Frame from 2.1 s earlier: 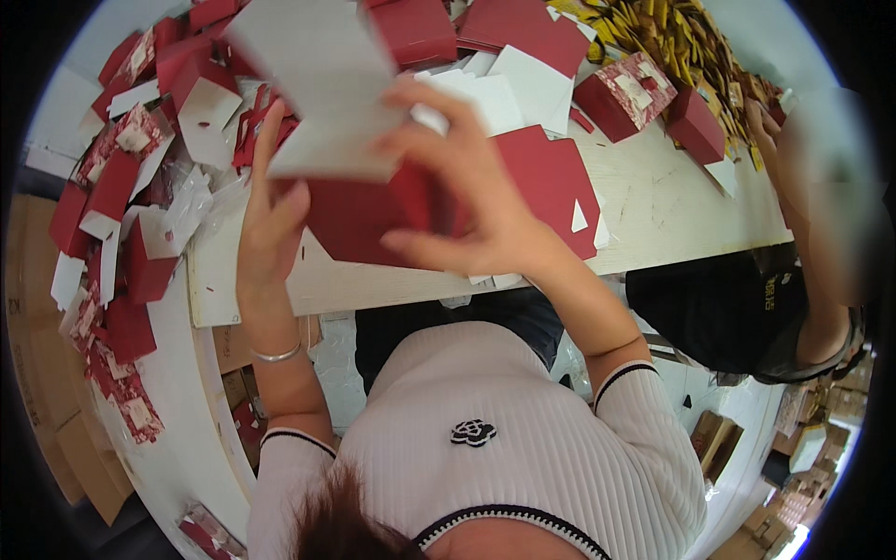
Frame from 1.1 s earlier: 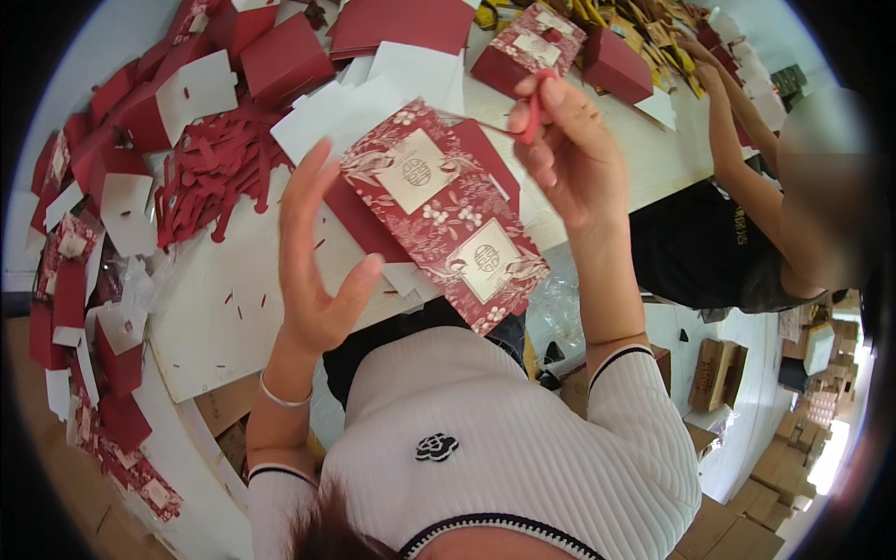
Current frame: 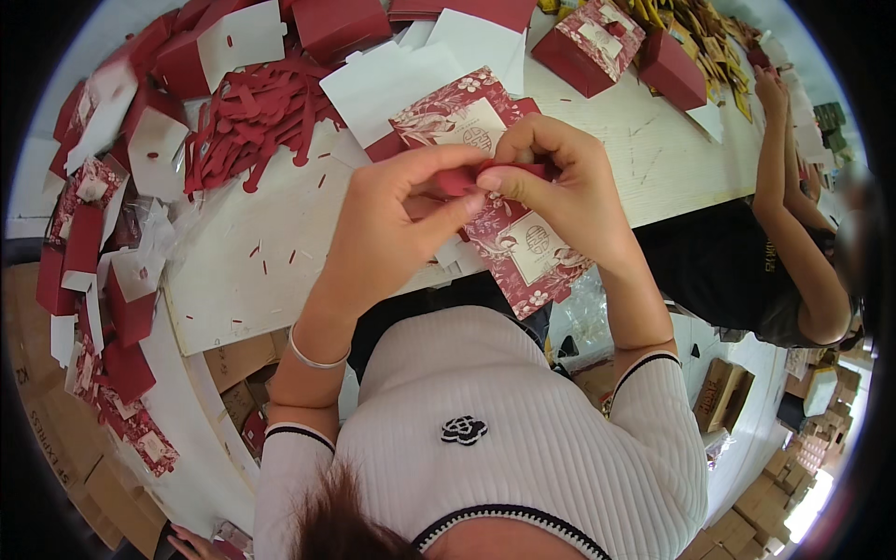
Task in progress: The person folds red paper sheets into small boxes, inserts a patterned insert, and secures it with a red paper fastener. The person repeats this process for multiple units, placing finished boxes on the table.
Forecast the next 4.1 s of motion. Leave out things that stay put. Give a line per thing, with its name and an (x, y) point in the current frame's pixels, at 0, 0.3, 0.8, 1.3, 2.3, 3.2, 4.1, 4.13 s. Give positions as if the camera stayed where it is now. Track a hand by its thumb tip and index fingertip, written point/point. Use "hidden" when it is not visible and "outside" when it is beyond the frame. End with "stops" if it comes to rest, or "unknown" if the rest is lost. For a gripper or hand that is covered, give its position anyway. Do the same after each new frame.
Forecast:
red floral paper gift box: (490, 196) (490, 196) (490, 196) (490, 196) (495, 178) stops
red paper handle strip: (483, 175) (472, 171) (474, 169) (516, 193) (523, 203) (503, 179) (496, 177) (494, 176)
left hand: (470, 198)/(475, 152) (487, 190)/(482, 137) (470, 170)/(483, 131) (478, 193)/(479, 158) (500, 235)/(500, 234) (487, 203)/(492, 187) (468, 187)/(485, 182) (469, 183)/(485, 179)
right hand: (494, 173)/(498, 169) (487, 162)/(491, 159) (498, 179)/(502, 170) (541, 199)/(551, 173) (533, 210)/(527, 196) (517, 190)/(512, 175) (515, 184)/(501, 169) (513, 182)/(501, 165)

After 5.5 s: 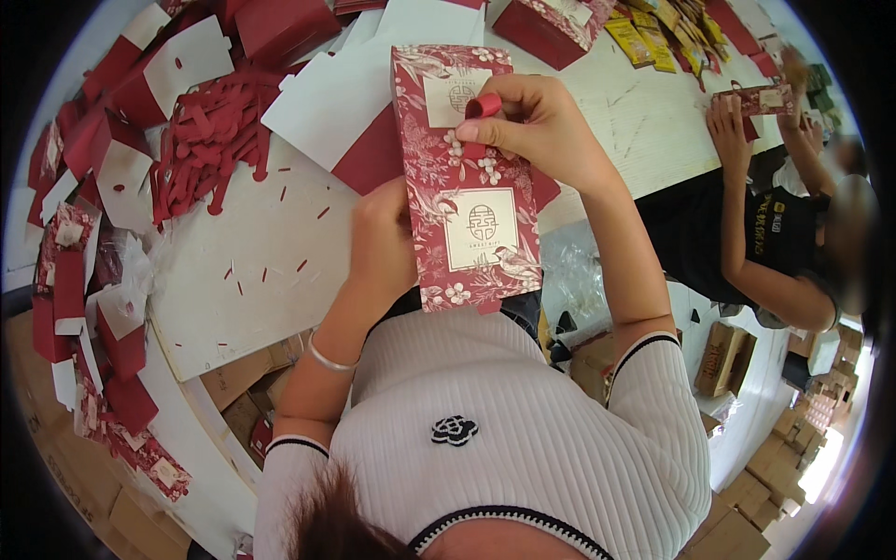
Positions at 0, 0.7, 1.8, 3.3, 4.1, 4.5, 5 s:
red floral paper gift box: (465, 171) (502, 81) (685, 28) stops
red paper handle strip: (483, 108) outside hidden hidden hidden hidden hidden
red floral paper gift box: hidden (430, 194) (393, 91) (429, 73) (402, 95) (404, 89) (375, 82)
left hand: (431, 199)/(423, 181) outside (404, 158)/(283, 85) (334, 94)/outside (330, 116)/(354, 112) (364, 108)/(324, 57) (256, 93)/(293, 29)
right hand: (458, 136)/(473, 131) (598, 153)/outside (406, 6)/outside (480, 78)/outside (494, 81)/(464, 66) (453, 84)/(461, 23) (467, 148)/(440, 98)

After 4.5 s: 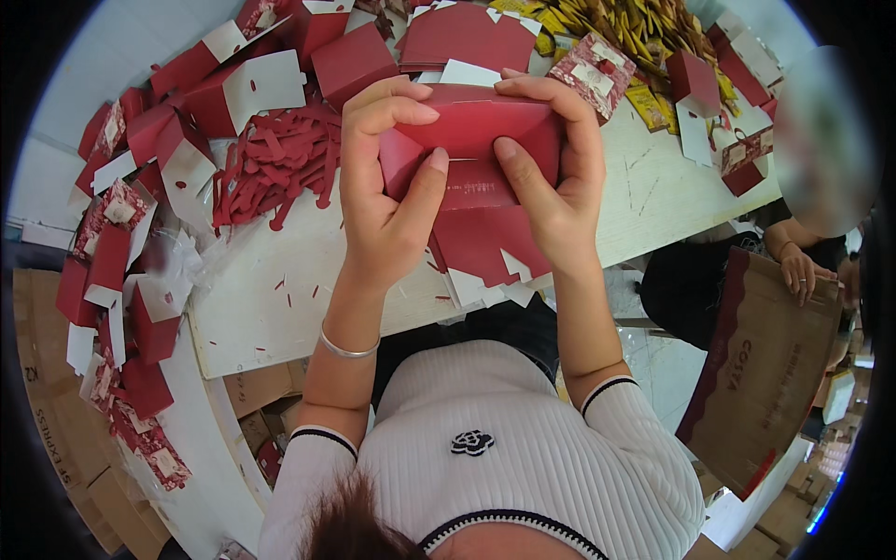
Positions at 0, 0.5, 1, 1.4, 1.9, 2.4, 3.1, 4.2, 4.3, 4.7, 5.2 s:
red floral paper gift box: (469, 147) (447, 139) (524, 168) (393, 205) (303, 220) (260, 266) (387, 207) (466, 193) stops
red paper handle strip: hidden hidden hidden hidden hidden (360, 122) (507, 82) (474, 197) (462, 191) (462, 205) (474, 206)
left hand: (438, 158)/(420, 115) (359, 130)/(382, 84) (424, 221)/(410, 161) (390, 240)/(396, 208) (328, 268)/(313, 241) (255, 303)/(239, 278) (359, 236)/(364, 207) (484, 206)/(469, 166) (481, 204)/(460, 153) (482, 226)/(475, 184) (468, 205)/(472, 177)
right hand: (504, 147)/(514, 103) (513, 194)/(499, 156) (538, 124)/(556, 86) (458, 233)/(423, 209) (371, 272)/(329, 234) (361, 163)/(363, 144) (513, 71)/(499, 51) (488, 209)/(470, 185) (486, 214)/(468, 189) (486, 226)/(459, 204) (490, 233)/(475, 208)

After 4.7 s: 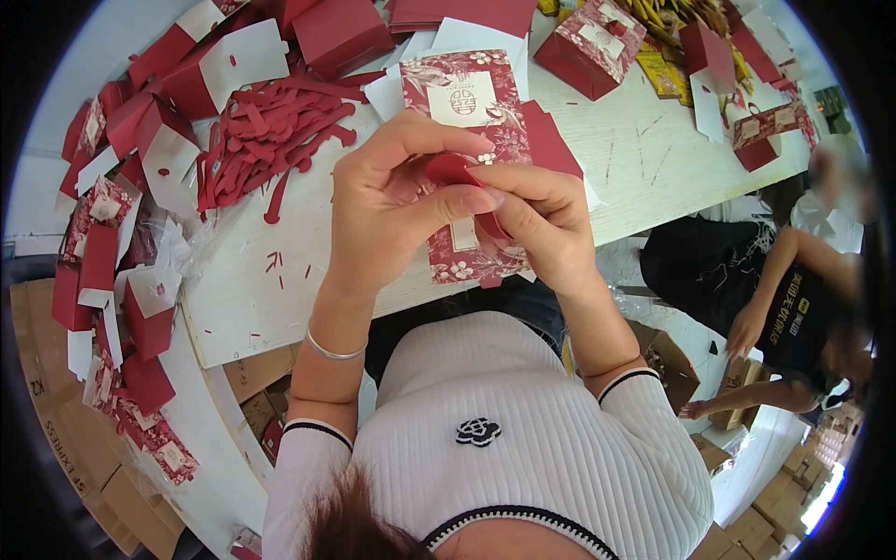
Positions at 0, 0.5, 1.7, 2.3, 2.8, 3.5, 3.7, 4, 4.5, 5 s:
red floral paper gift box: (468, 165) (468, 165) (468, 166) (476, 163) (482, 161) (490, 161) (491, 161) (490, 159) (609, 175) (721, 85)
red paper handle strip: (462, 176) (476, 177) (489, 144) (494, 145) (503, 133) (525, 126) (505, 127) (507, 124) (539, 168) hidden
left hand: (486, 200)/(477, 153) (469, 177)/(474, 145) (478, 185)/(479, 169) (457, 171)/(471, 166) (455, 162)/(479, 155) (474, 184)/(483, 175) (476, 183)/(485, 176) (464, 192)/(465, 178) (432, 170)/(435, 115) (472, 208)/(457, 160)
right hand: (490, 200)/(459, 175) (494, 207)/(477, 179) (500, 152)/(492, 141) (499, 145)/(492, 140) (503, 140)/(501, 129) (500, 148)/(501, 139) (488, 155)/(486, 137) (502, 130)/(489, 113) (580, 81)/(562, 52) (722, 127)/(723, 123)

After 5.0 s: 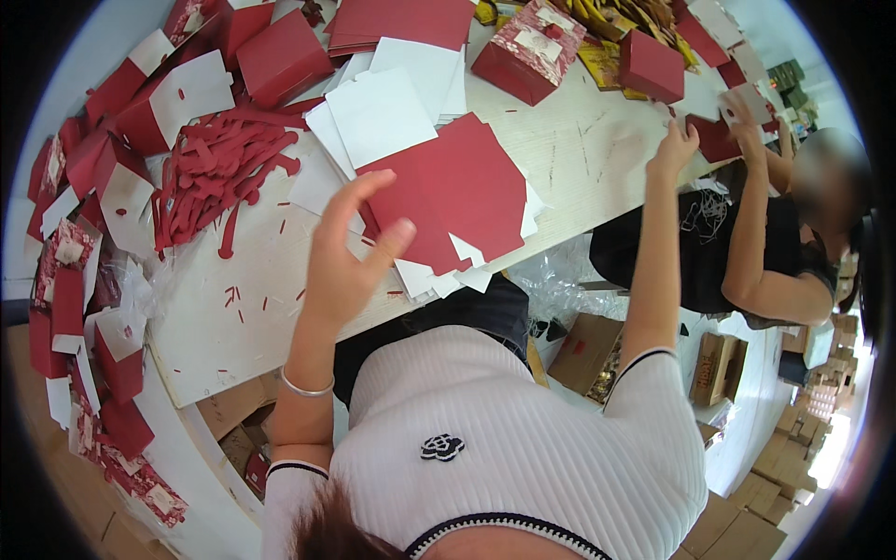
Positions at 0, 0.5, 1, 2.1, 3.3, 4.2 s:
red floral paper gift box: (434, 175) (418, 178) (416, 175) (369, 178) (392, 107) (406, 103)
left hand: (410, 228)/(391, 181) (456, 275)/(435, 212) (448, 263)/(412, 195) (256, 163)/(323, 113) (334, 122)/(296, 40) (303, 142)/(293, 43)
right hand: (662, 112)/(663, 108) (414, 140)/(427, 136) (401, 126)/(431, 127) (450, 214)/(420, 105) (512, 85)/(471, 11) (472, 131)/(474, 59)

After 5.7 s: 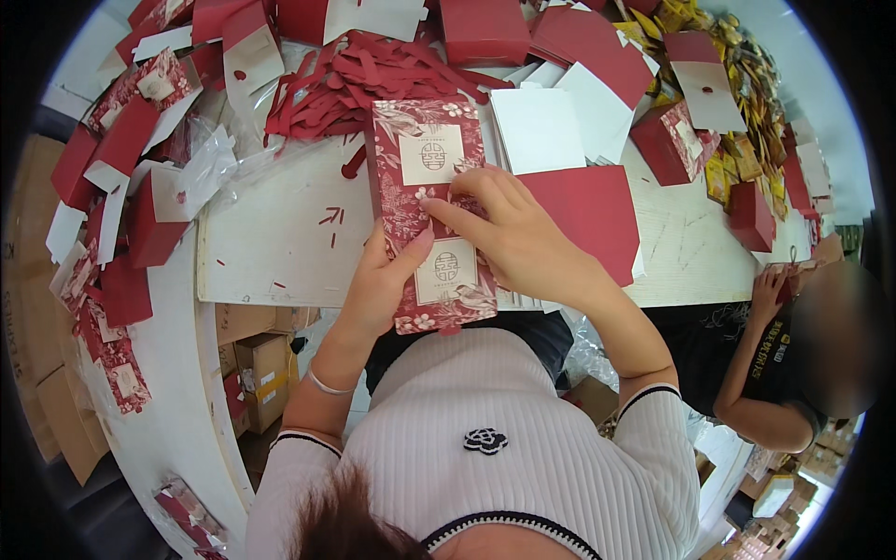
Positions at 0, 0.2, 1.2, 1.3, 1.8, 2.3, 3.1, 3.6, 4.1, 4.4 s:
red floral paper gift box: (431, 210) (413, 201) (423, 184) (452, 180) (594, 211) (594, 211) (594, 211) (594, 211) (576, 207) (584, 211)
red paper handle strip: hidden hidden (575, 36) (642, 133) (671, 225) (612, 230) (609, 237) (602, 273) (594, 211) (595, 202)
left hand: (423, 229)/(425, 200) (416, 222)/(414, 194) (396, 207)/(398, 185) (427, 202)/(429, 180) (587, 192)/(560, 172) (592, 217)/(601, 210) (595, 235)/(600, 206) (593, 279)/(586, 252) (557, 233)/(553, 235) (552, 206)/(564, 202)
right hand: (484, 238)/(438, 209) (467, 233)/(432, 199) (566, 80)/(541, 52) (648, 144)/(611, 96) (719, 223)/(706, 192) (606, 243)/(620, 199) (623, 254)/(627, 236) (597, 280)/(594, 260) (597, 213)/(600, 202) (600, 213)/(597, 199)

